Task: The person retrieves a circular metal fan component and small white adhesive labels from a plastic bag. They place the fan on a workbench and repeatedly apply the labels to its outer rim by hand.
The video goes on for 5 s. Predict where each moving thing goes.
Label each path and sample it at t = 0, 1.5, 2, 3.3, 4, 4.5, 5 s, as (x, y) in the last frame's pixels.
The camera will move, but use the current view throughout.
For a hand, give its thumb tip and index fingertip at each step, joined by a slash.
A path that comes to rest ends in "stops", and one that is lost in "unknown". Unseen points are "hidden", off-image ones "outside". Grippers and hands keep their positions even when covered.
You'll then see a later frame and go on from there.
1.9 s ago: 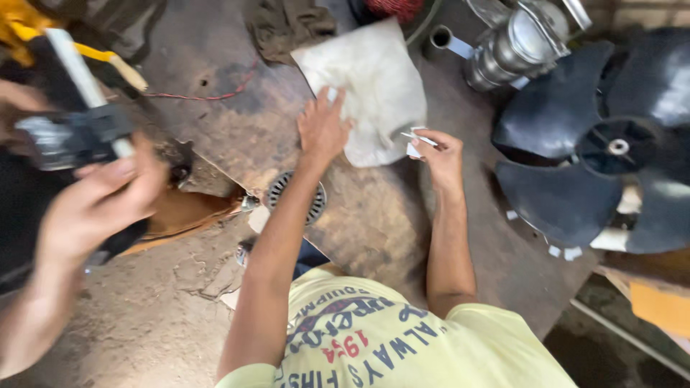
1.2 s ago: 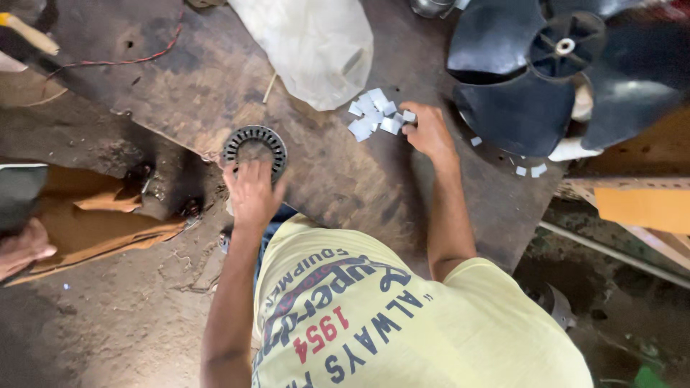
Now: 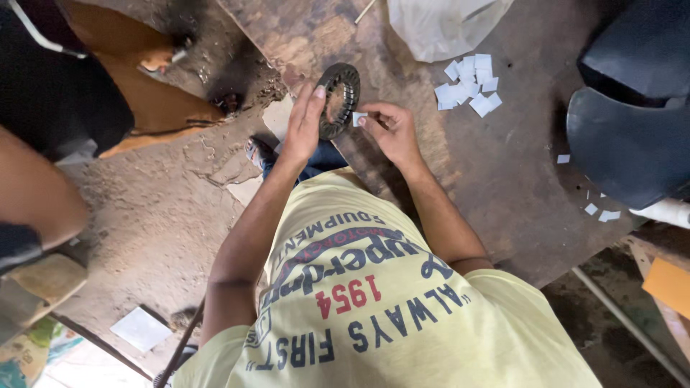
slotted metal stator ring: (336, 101) (303, 99) (277, 103) (322, 121) (368, 110) (361, 106) (369, 113)
small white label: (359, 120) (350, 110) (343, 115) hidden hidden hidden hidden
left hand: (319, 89)/(321, 87) (313, 87)/(315, 84) (316, 89)/(315, 87) (348, 136)/(339, 107) (372, 145)/(370, 113) (367, 137)/(363, 105) (363, 142)/(359, 108)
right hand: (362, 121)/(361, 109) (351, 111)/(355, 113) (348, 119)/(348, 113) (379, 93)/(388, 87) (422, 82)/(437, 74) (414, 92)/(425, 82) (424, 102)/(438, 98)

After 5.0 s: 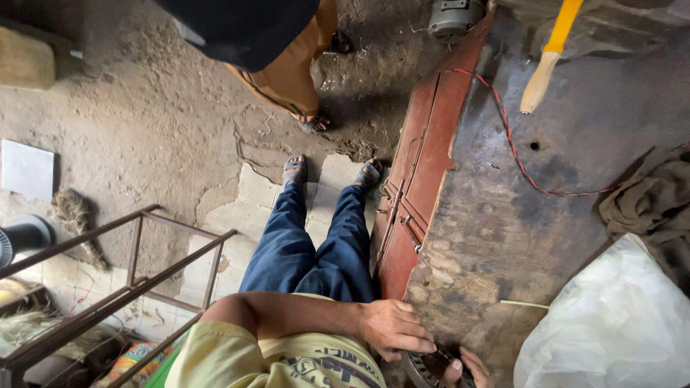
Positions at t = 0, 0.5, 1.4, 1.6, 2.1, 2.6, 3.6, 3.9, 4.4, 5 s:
slotted metal stator ring: (436, 368) (446, 365) (432, 356) (428, 364) (427, 350) (439, 342) (452, 368) (458, 382) (461, 380) (458, 371)
small white label: hidden hidden hidden hidden hidden outside outside (459, 381) (429, 352) (437, 342)
left hand: (401, 353)/(432, 348) (409, 357)/(441, 350) (394, 344)/(424, 339) (403, 352)/(426, 346) (408, 340)/(422, 338) (418, 338)/(430, 326) (435, 380)/(460, 358) outside/(481, 374) outside/(478, 364) (471, 374)/(482, 353)
right hand: (456, 352)/(462, 351) (469, 354)/(476, 353) (450, 358)/(460, 353) (447, 363)/(458, 360) outside outside outside outside/(475, 386) (427, 352)/(433, 351) (434, 343)/(435, 347)

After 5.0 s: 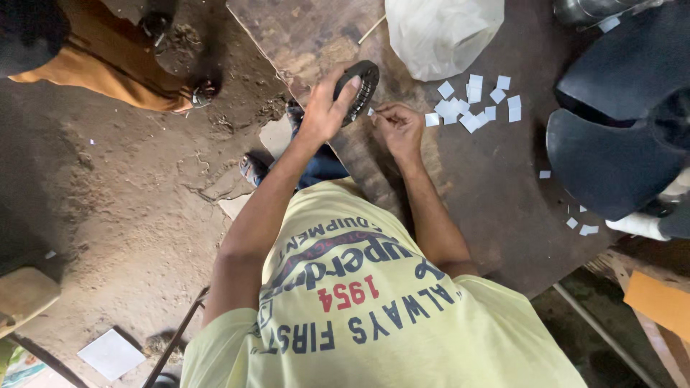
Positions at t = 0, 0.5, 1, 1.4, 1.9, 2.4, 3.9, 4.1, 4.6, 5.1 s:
slotted metal stator ring: (356, 92) (349, 90) (341, 80) (331, 72) (350, 63) (370, 68) (355, 101) (352, 99) (347, 104) (351, 95)
small white label: (371, 112) (357, 109) (352, 110) hidden hidden hidden hidden hidden hidden hidden
small white label: (432, 120) (432, 120) (432, 120) (432, 120) (432, 120) (431, 101) (350, 123) (357, 129) (353, 131) (350, 127)
left hand: (354, 79)/(353, 63) (342, 80)/(344, 68) (337, 75)/(337, 56) (330, 73)/(331, 49) (343, 78)/(351, 46) (367, 57)/(378, 45) (354, 90)/(357, 73) (341, 83)/(344, 69) (334, 85)/(333, 71) (342, 88)/(343, 70)
right hand: (372, 116)/(374, 117) (361, 112)/(364, 114) (358, 111)/(358, 105) (353, 104)/(366, 83) (433, 85)/(440, 74) (440, 102)/(441, 90) (364, 124)/(367, 124) (366, 127)/(369, 128) (361, 127)/(363, 121) (358, 118)/(366, 109)

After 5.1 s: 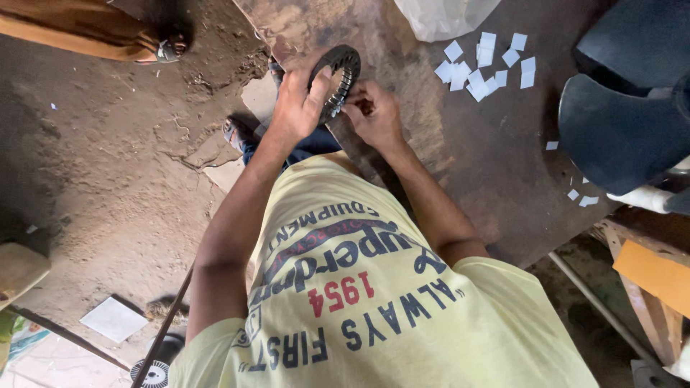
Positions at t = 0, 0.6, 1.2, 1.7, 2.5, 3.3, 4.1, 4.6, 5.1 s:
slotted metal stator ring: (335, 83) (354, 88) (349, 86) (347, 85) (342, 78) (344, 78) (351, 81) (348, 87) (350, 87)
small white label: (444, 72) (449, 71) (435, 80) (351, 105) (350, 100) (346, 104) hidden hidden hidden
small white label: hidden hidden hidden (457, 80) (457, 80) (457, 80) (437, 86) (356, 109) (353, 109)
left hand: (325, 75)/(326, 51) (352, 97)/(359, 59) (339, 73)/(348, 47) (335, 74)/(341, 46) (326, 58)/(333, 42) (329, 62)/(337, 44) (342, 80)/(345, 42) (341, 77)/(347, 49) (344, 80)/(347, 49)
right hand: (345, 106)/(354, 94) (447, 75)/(459, 62) (440, 78)/(442, 69) (351, 116)/(354, 108) (357, 102)/(361, 105) (355, 105)/(362, 91) (433, 85)/(446, 75) (358, 123)/(359, 109) (357, 113)/(360, 112)

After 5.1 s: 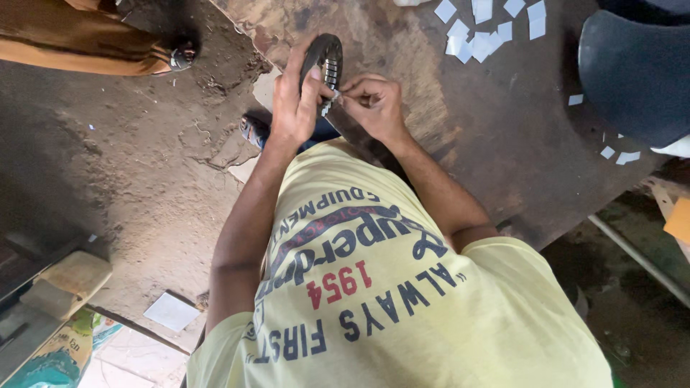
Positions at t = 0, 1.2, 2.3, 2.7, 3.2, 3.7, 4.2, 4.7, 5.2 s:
slotted metal stator ring: (322, 74) (315, 74) (320, 76) (323, 71) (322, 70) (317, 66) (324, 78) (318, 75) (334, 82)
small white label: (445, 11) (445, 11) (337, 90) (337, 90) (340, 89) (331, 88) hidden hidden hidden
small white label: hidden hidden hidden hidden hidden hidden hidden outside (360, 90)
left hand: (313, 68)/(312, 35) (302, 68)/(303, 34) (304, 62)/(308, 35) (316, 63)/(316, 29) (307, 57)/(310, 31) (306, 57)/(308, 27) (316, 91)/(317, 41) (309, 64)/(313, 34) (322, 66)/(329, 40)
right hand: (341, 99)/(344, 97) (334, 93)/(340, 79) (345, 103)/(343, 92) (343, 95)/(344, 93) (343, 90)/(349, 92) (340, 87)/(348, 68) (461, 5)/(471, 0) outside (367, 96)/(367, 83)

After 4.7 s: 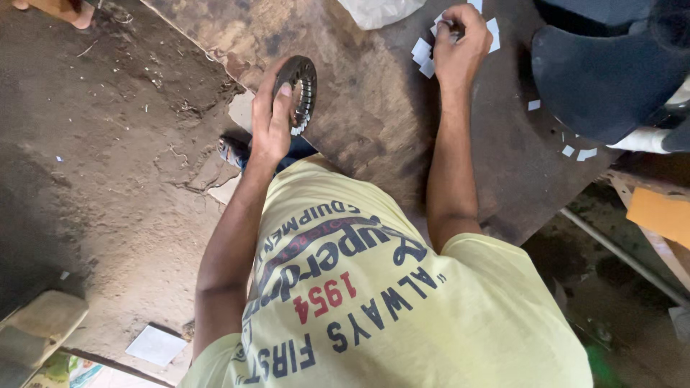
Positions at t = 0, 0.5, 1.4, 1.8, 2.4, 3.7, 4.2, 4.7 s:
slotted metal stator ring: (295, 96) (311, 102) (310, 99) (307, 93) (302, 94) (309, 85) (308, 87) (308, 81)
small white label: (443, 20) (336, 109) (328, 119) (322, 113) (316, 112) hidden hidden hidden
small white label: hidden hidden hidden hidden hidden (427, 49) (319, 104) (322, 100)
left hand: (287, 86)/(289, 59) (299, 88)/(304, 64) (295, 84)/(299, 61) (290, 81)/(294, 61) (291, 86)/(292, 63) (298, 82)/(303, 52) (295, 84)/(297, 57) (302, 78)/(301, 50)
right hand: (445, 21)/(450, 13) (342, 114)/(342, 102) (334, 120)/(337, 119) (326, 115)/(330, 115) (324, 114)/(327, 99) (435, 47)/(434, 33) (323, 114)/(325, 105) (329, 106)/(332, 106)

